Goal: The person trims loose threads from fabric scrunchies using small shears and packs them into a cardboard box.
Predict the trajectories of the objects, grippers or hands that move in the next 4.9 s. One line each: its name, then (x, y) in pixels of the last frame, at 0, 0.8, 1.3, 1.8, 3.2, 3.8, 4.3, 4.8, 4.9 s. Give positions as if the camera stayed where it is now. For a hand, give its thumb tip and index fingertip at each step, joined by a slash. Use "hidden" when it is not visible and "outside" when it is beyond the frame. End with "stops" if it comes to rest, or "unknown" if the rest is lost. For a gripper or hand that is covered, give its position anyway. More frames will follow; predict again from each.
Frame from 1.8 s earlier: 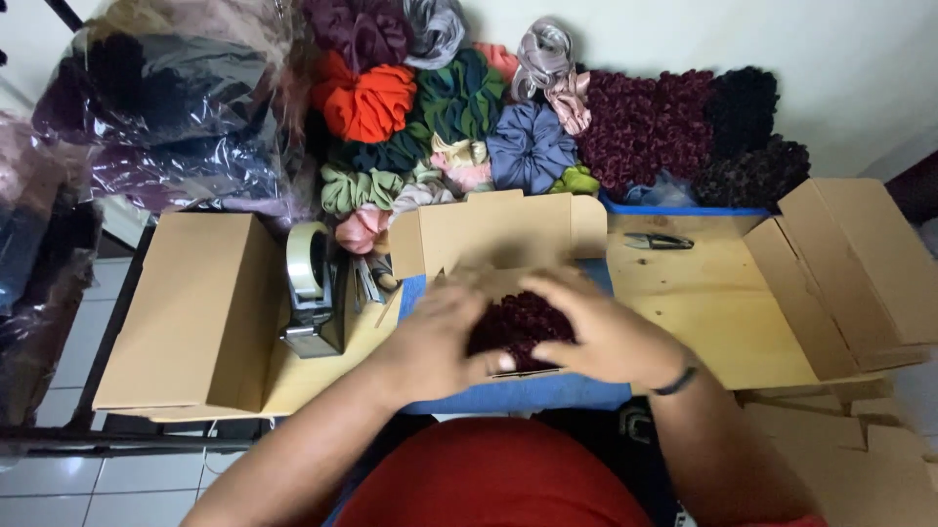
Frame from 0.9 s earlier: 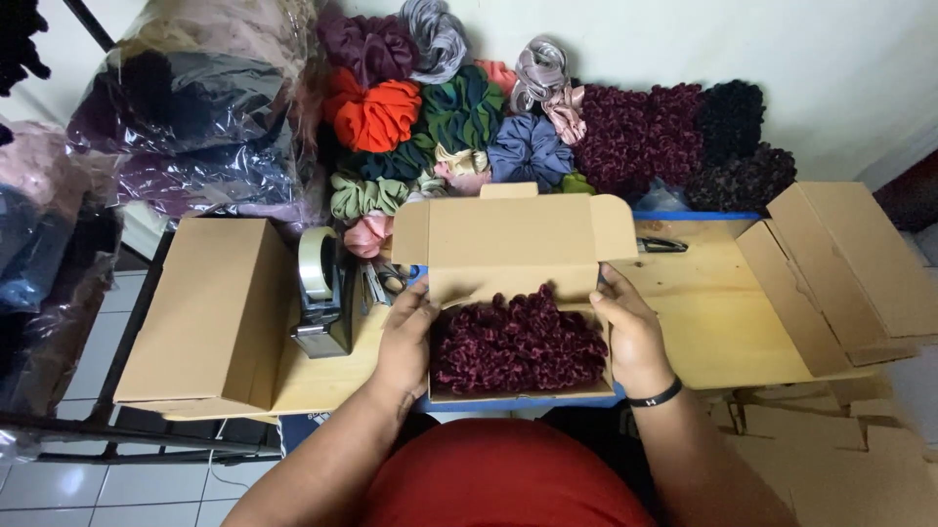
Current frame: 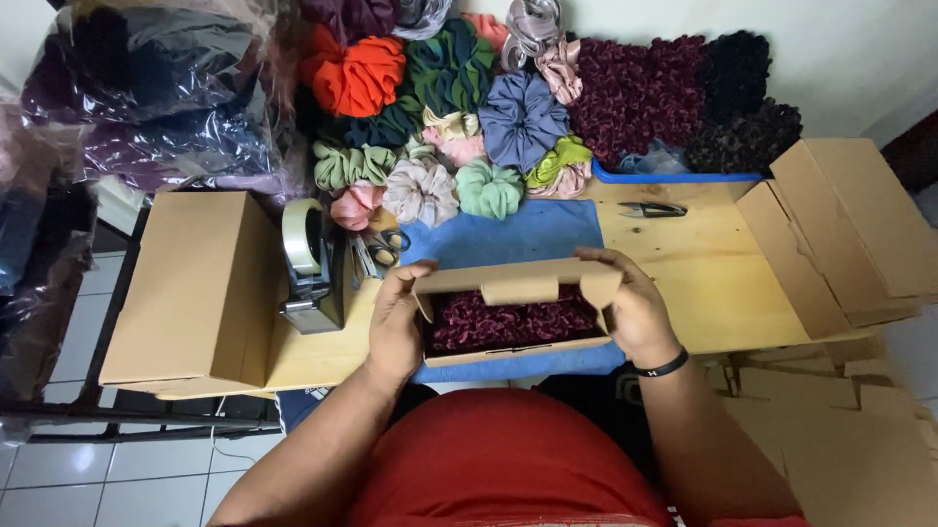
cardboard mailer box: (516, 310) (508, 311) (507, 313) (509, 312) (560, 303) (537, 355) (695, 315) (751, 270) (755, 270)
left hand: (418, 298)/(424, 275) (481, 350)/(475, 335) (488, 350)/(476, 336) (488, 351)/(481, 342) (452, 352)/(429, 290) (469, 415)/(457, 329) (481, 365)/(485, 302) (479, 361)/(488, 324) (480, 360)/(488, 325)
right hand: (594, 284)/(582, 260) (551, 341)/(547, 319) (551, 340)/(547, 322) (551, 337)/(549, 328) (592, 368)/(638, 315) (602, 391)/(600, 315) (722, 395)/(779, 342) (739, 336)/(790, 309) (712, 321)/(751, 288)

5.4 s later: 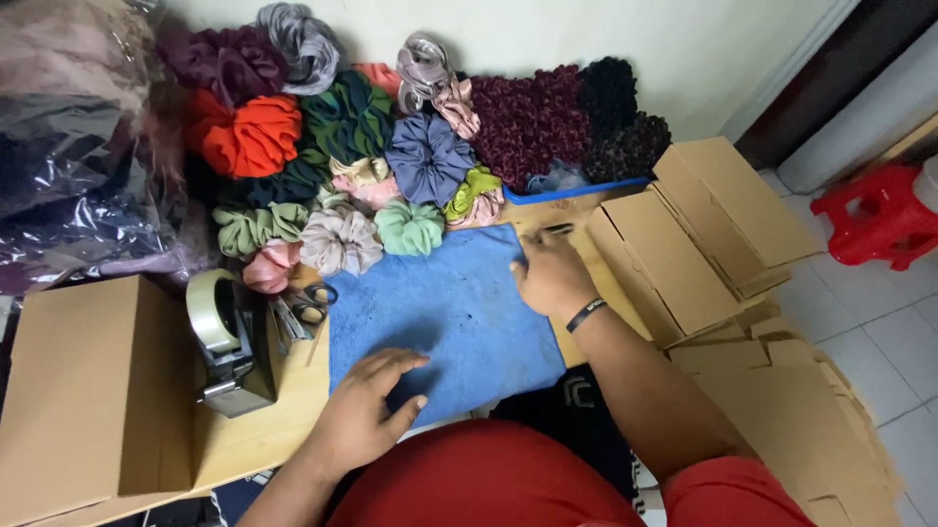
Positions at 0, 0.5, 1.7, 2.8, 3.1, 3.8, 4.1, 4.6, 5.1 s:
small black thread snips: (554, 230) (536, 243) (536, 243) (478, 290) (489, 262) (490, 252) stops
left hand: (423, 399)/(428, 363) (422, 396)/(428, 361) (380, 391)/(377, 362) (424, 268)/(413, 221) (417, 340)/(405, 286) (408, 364)/(395, 318) (410, 366)/(397, 322) (399, 323)/(377, 282) (357, 262)/(352, 235)
right hand: (514, 263)/(524, 231) (600, 275)/(630, 221) (510, 243)/(511, 230) (487, 288)/(479, 280) (493, 274)/(493, 254) (472, 338)/(458, 330) (503, 323)/(490, 311) (477, 257)/(477, 244) (479, 260)/(478, 249)

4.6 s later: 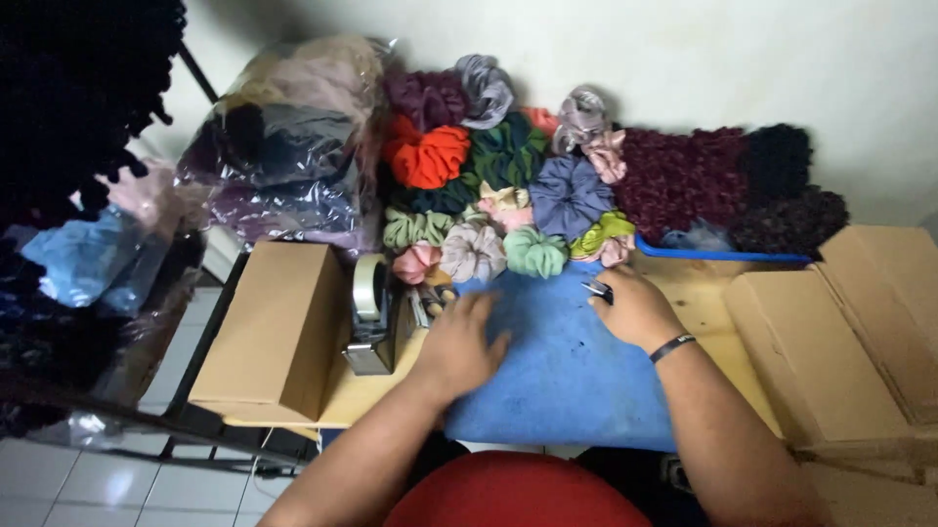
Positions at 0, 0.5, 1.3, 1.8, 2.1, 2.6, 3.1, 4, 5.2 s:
black ruffled scrunchie: (777, 162) (777, 162) (777, 162) (777, 162) (777, 162) (777, 162) (773, 157) (509, 314) (515, 333)
left hand: (509, 339)/(498, 297) (483, 277)/(483, 253) (486, 265)/(478, 246) (515, 293)/(508, 239) (542, 296)/(553, 268) (545, 313)/(559, 296) (553, 317)/(566, 299) (519, 312)/(509, 295) (496, 358)/(493, 331)
right hand: (595, 299)/(597, 286) (595, 302)/(597, 292) (598, 280)/(600, 276) (607, 282)/(605, 272) (637, 228)/(644, 219) (651, 147)/(668, 146) (777, 159)/(835, 145) (588, 280)/(566, 279) (579, 329)/(581, 338)

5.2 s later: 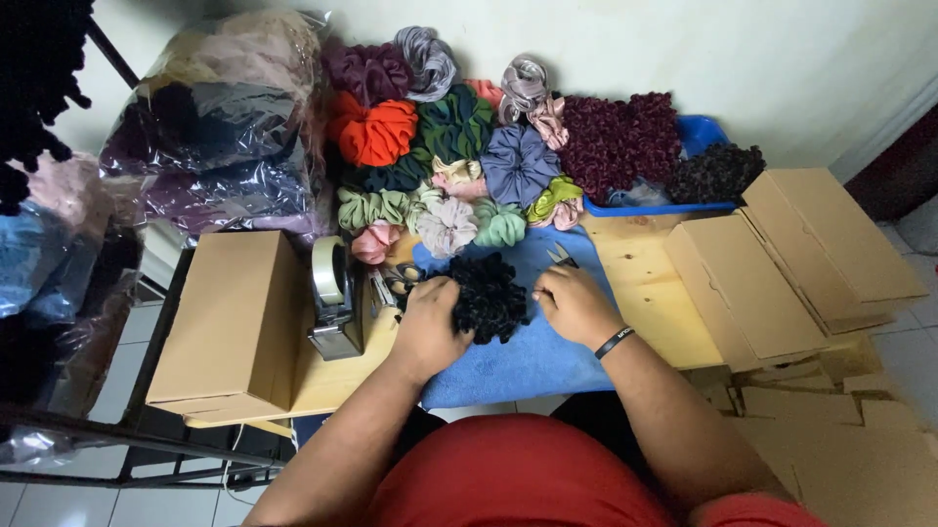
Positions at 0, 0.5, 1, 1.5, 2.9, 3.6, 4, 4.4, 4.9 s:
black ruffled scrunchie: (481, 296) (545, 288) (571, 294) (564, 298) (478, 299) (478, 299) (484, 302) (481, 287) (407, 283)
left hand: (465, 324)/(459, 299) (536, 349)/(532, 297) (540, 356)/(555, 339) (535, 318)/(546, 300) (452, 285)/(459, 279) (528, 373)/(543, 331) (500, 359)/(482, 284) (462, 308)/(454, 277) (402, 284)/(409, 275)
right hand: (540, 289)/(543, 297) (523, 300)/(529, 250) (553, 301)/(556, 265) (580, 330)/(581, 304) (552, 288)/(552, 260) (557, 326)/(553, 329) (663, 420)/(660, 423) (645, 381)/(639, 389) (586, 307)/(587, 316)

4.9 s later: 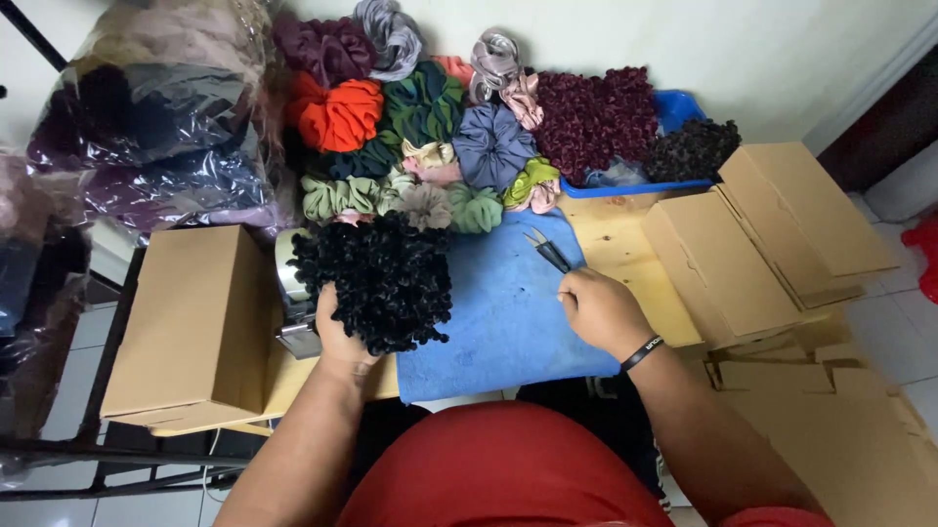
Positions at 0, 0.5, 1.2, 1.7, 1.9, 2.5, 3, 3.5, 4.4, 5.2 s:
small black thread snips: (548, 250) (542, 251) (550, 231) (516, 259) (525, 251) (505, 278) hidden hidden hidden hidden
black ruffled scrunchie: (378, 278) (404, 278) (391, 284) (474, 312) (473, 312) (469, 315) (477, 308) stops
left hand: (375, 278)/(382, 268) (364, 267)/(382, 275) (377, 271)/(384, 280) (492, 320)/(485, 289) (497, 348)/(494, 304) (488, 323)/(471, 266) (482, 315)/(475, 313) (490, 325)/(477, 280) (495, 330)/(483, 280) (483, 329)/(470, 292)
right hand: (565, 293)/(567, 302) (543, 261)/(545, 247) (545, 238)/(532, 242) (509, 271)/(502, 255) (521, 255)/(511, 241) (517, 261)/(489, 258) (510, 294)/(493, 284) (516, 286)/(493, 275) (554, 273)/(536, 255) (503, 298)/(484, 279)

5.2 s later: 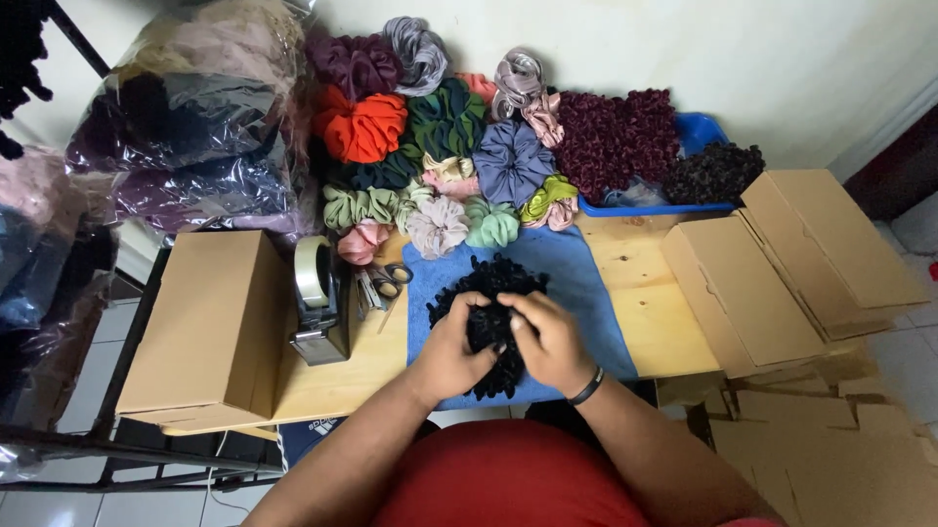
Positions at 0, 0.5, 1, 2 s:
left hand: (496, 343)/(485, 305) (498, 343)/(496, 292) (472, 318)/(480, 301) (509, 349)/(511, 305)
right hand: (519, 313)/(500, 293) (547, 309)/(526, 285) (505, 327)/(495, 319) (544, 293)/(518, 278)

